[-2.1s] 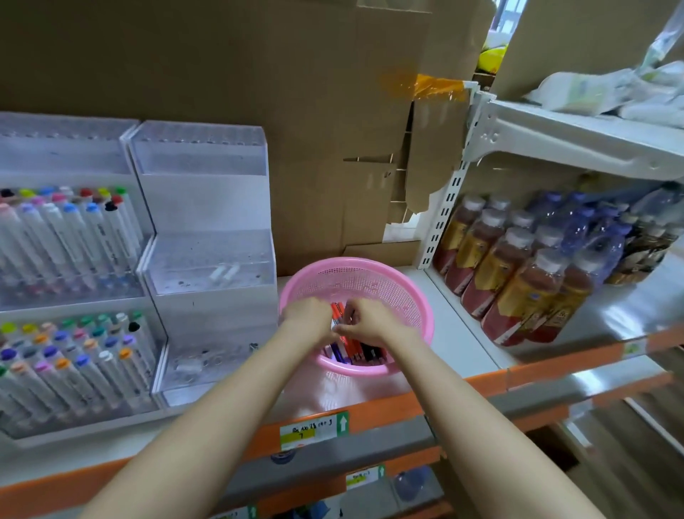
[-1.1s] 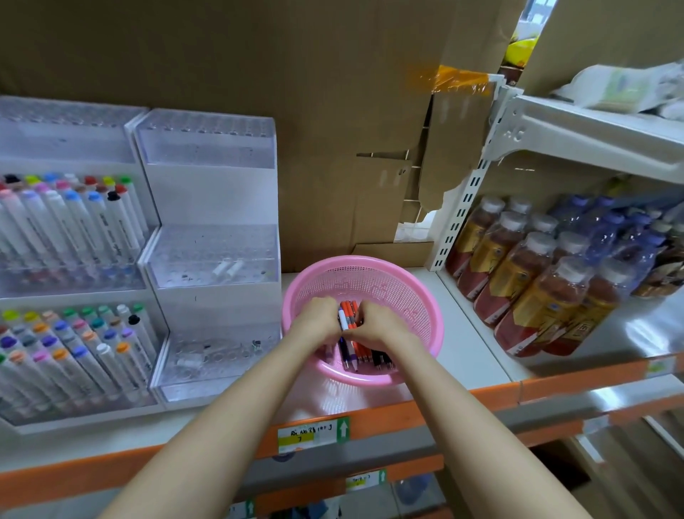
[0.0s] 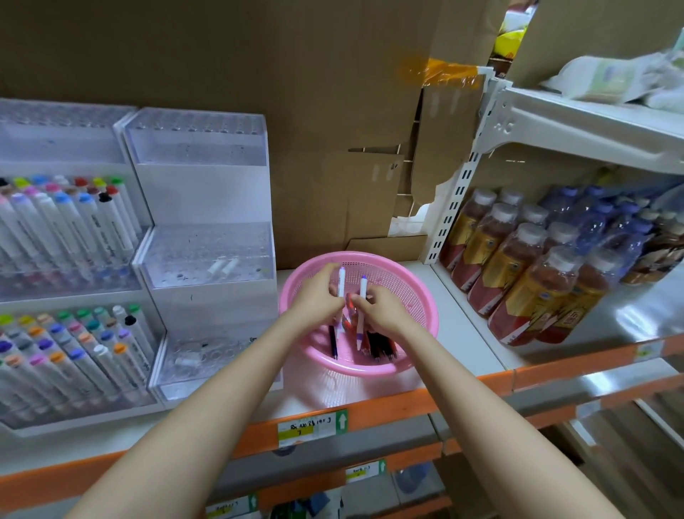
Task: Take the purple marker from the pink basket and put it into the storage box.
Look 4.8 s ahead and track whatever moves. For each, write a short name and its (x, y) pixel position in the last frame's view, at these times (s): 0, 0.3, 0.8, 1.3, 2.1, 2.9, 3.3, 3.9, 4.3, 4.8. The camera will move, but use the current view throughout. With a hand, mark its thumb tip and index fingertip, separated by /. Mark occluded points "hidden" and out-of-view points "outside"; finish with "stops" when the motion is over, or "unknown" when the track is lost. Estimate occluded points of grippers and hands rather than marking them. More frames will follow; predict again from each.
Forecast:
white marker with purple cap: (341, 291) (341, 281) (236, 217) outside outside outside outside outside outside outside
white marker with purple cap: (361, 307) (356, 290) (261, 236) (22, 218) outside outside outside outside outside outside
left hand: (337, 301)/(343, 266) (344, 288)/(349, 250) (241, 234)/(236, 176) outside outside outside outside outside outside outside
right hand: (350, 295)/(354, 309) (344, 291)/(348, 258) (251, 245)/(254, 195) (14, 229)/outside outside outside outside outside outside outside

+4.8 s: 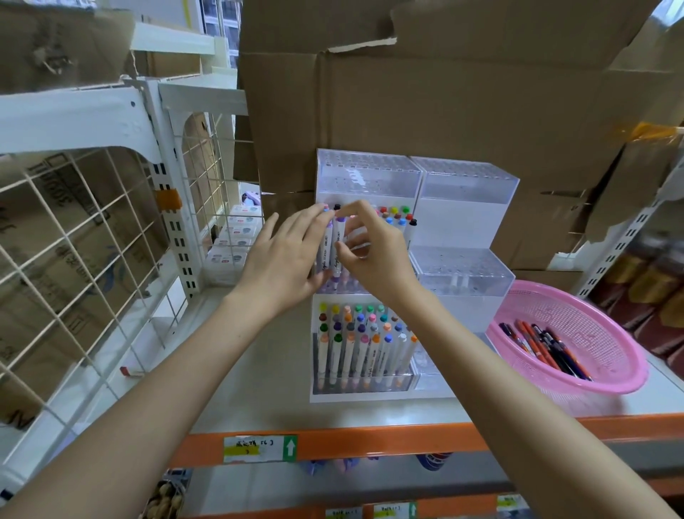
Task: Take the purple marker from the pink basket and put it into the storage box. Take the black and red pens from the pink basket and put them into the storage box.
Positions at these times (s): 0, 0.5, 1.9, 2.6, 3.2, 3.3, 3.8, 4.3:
black pen: (514, 338) (514, 338) (514, 338) (514, 338) (524, 359) (526, 356) (536, 352) (539, 333)
red pen: hidden hidden hidden (536, 344) (534, 344) (534, 333) (540, 353) (560, 330)
left hand: (328, 270)/(328, 204) (329, 269)/(325, 201) (578, 328)/(554, 293) (541, 353)/(518, 328) (529, 354)/(524, 338) (529, 353)/(526, 341) (543, 350)/(533, 342) (556, 318)/(556, 299)
right hand: (338, 241)/(340, 214) (335, 248)/(340, 222) (562, 330)/(561, 293) (545, 344)/(545, 324) (544, 346)/(540, 338) (537, 351)/(533, 350) (537, 335)/(556, 352) (563, 322)/(554, 300)

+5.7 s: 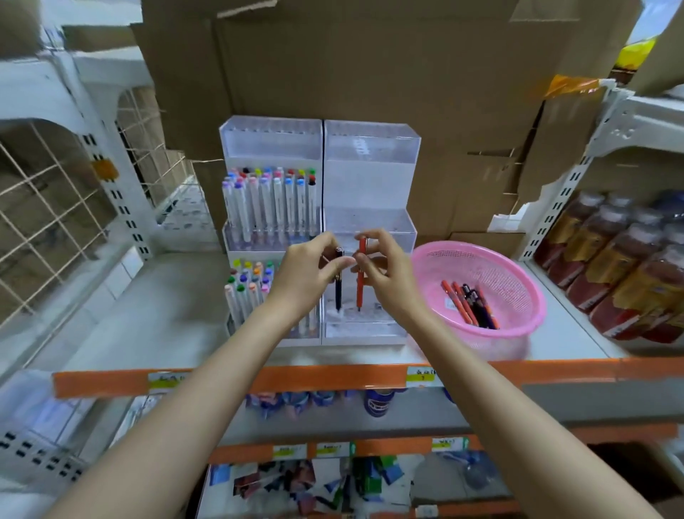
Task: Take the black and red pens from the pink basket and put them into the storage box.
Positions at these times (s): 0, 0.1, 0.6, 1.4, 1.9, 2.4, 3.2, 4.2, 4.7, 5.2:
black pen: (338, 281) (339, 283) (330, 290) (331, 310) (331, 309) (331, 312) (331, 307) stops
red pen: (360, 274) (358, 275) (349, 280) (349, 286) (350, 288) (351, 287) (343, 300) (342, 304) stops
left hand: (355, 256)/(339, 260) (355, 259)/(343, 257) (338, 261)/(330, 253) (341, 285)/(330, 270) (340, 281)/(334, 269) (340, 288)/(333, 272) (334, 297)/(329, 281) (329, 290)/(333, 279) (326, 296)/(328, 276) (322, 299)/(324, 278)
right hand: (358, 254)/(358, 240) (357, 257)/(356, 242) (351, 263)/(348, 249) (351, 270)/(348, 257) (353, 272)/(351, 259) (354, 271)/(352, 259) (344, 289)/(339, 277) (346, 288)/(344, 280) stops

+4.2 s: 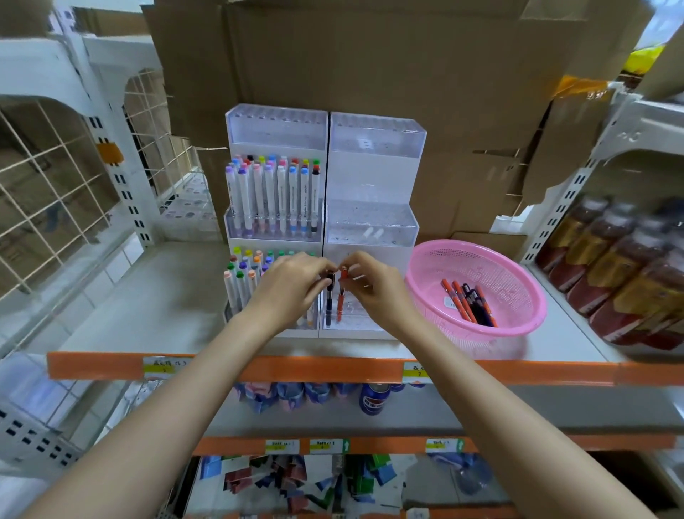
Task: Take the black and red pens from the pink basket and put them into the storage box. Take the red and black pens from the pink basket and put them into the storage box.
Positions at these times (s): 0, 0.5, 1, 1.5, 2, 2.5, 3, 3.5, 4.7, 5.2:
red pen: hidden hidden hidden hidden hidden hidden hidden (436, 320) (443, 299) (451, 288)
black pen: hidden hidden hidden hidden hidden hidden hidden (464, 308) (465, 296) (468, 284)
left hand: (329, 281)/(333, 269) (326, 286)/(328, 267) (321, 289)/(324, 269) (324, 287)/(325, 267) (397, 290)/(391, 267) (467, 298)/(466, 282) (463, 300)/(451, 290) (445, 294)/(445, 281) (451, 278)/(452, 267) (458, 268)/(464, 255)
right hand: (346, 279)/(344, 271) (343, 285)/(344, 278) (347, 281)/(347, 273) (343, 283)/(345, 274) (396, 289)/(402, 269) (485, 299)/(483, 286) (465, 295)/(466, 289) (459, 302)/(465, 297) (459, 292)/(465, 284) (458, 277)/(461, 254)

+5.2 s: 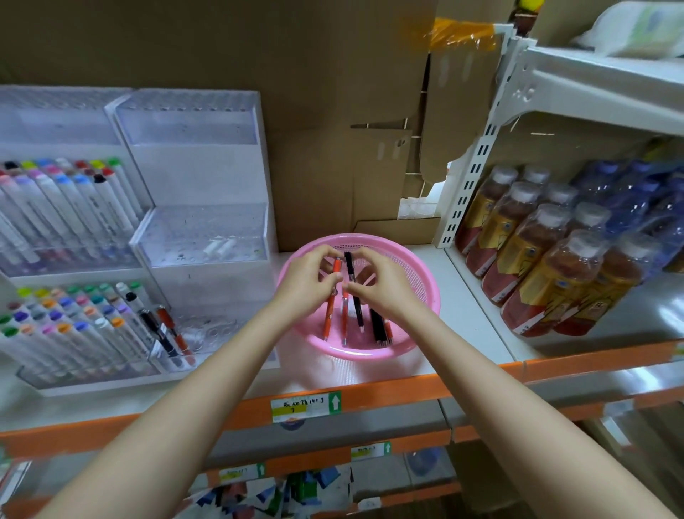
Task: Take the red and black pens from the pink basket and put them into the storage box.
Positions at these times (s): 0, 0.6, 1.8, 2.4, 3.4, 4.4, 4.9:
red pen: (332, 299) (269, 259) (178, 317) (186, 337) stops
black pen: (355, 291) (295, 254) (205, 301) (204, 302) (201, 331) (206, 334) (206, 335)
left hand: (339, 274)/(345, 257) (270, 230)/(273, 212) (178, 296)/(177, 280) (188, 320)/(185, 306) (167, 323)/(170, 292) (151, 317)/(158, 299) (155, 315)/(157, 291)
right hand: (342, 284)/(346, 255) (291, 241)/(298, 245) (197, 287)/(198, 261) (198, 291)/(196, 267) (191, 316)/(195, 302) (200, 323)/(207, 323) (193, 327)/(201, 318)

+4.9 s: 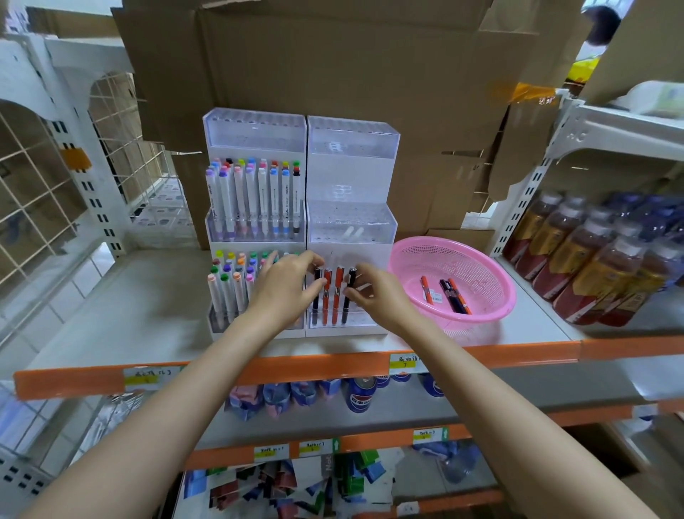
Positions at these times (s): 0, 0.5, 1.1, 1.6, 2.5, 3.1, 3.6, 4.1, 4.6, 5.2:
red pen: (426, 291) (426, 291) (426, 291) (426, 291) (426, 291) (430, 290) (428, 293) (432, 265) (435, 242) (373, 249)
black pen: (450, 296) (450, 296) (450, 296) (450, 296) (450, 296) (449, 298) (448, 297) (447, 286) (446, 248) (385, 253)
left hand: (325, 273)/(322, 258) (341, 270)/(337, 264) (350, 271)/(346, 257) (337, 280)/(335, 265) (450, 281)/(437, 267) (436, 295)/(423, 280) (433, 297)/(425, 288) (432, 261)/(433, 269) (443, 224)/(436, 221) (377, 225)/(370, 221)
right hand: (345, 288)/(347, 282) (346, 288)/(350, 284) (362, 280)/(361, 268) (356, 284)/(354, 271) (459, 288)/(455, 269) (452, 291)/(453, 288) (445, 290)/(453, 290) (446, 276)/(442, 260) (443, 226)/(446, 217) (381, 228)/(385, 220)

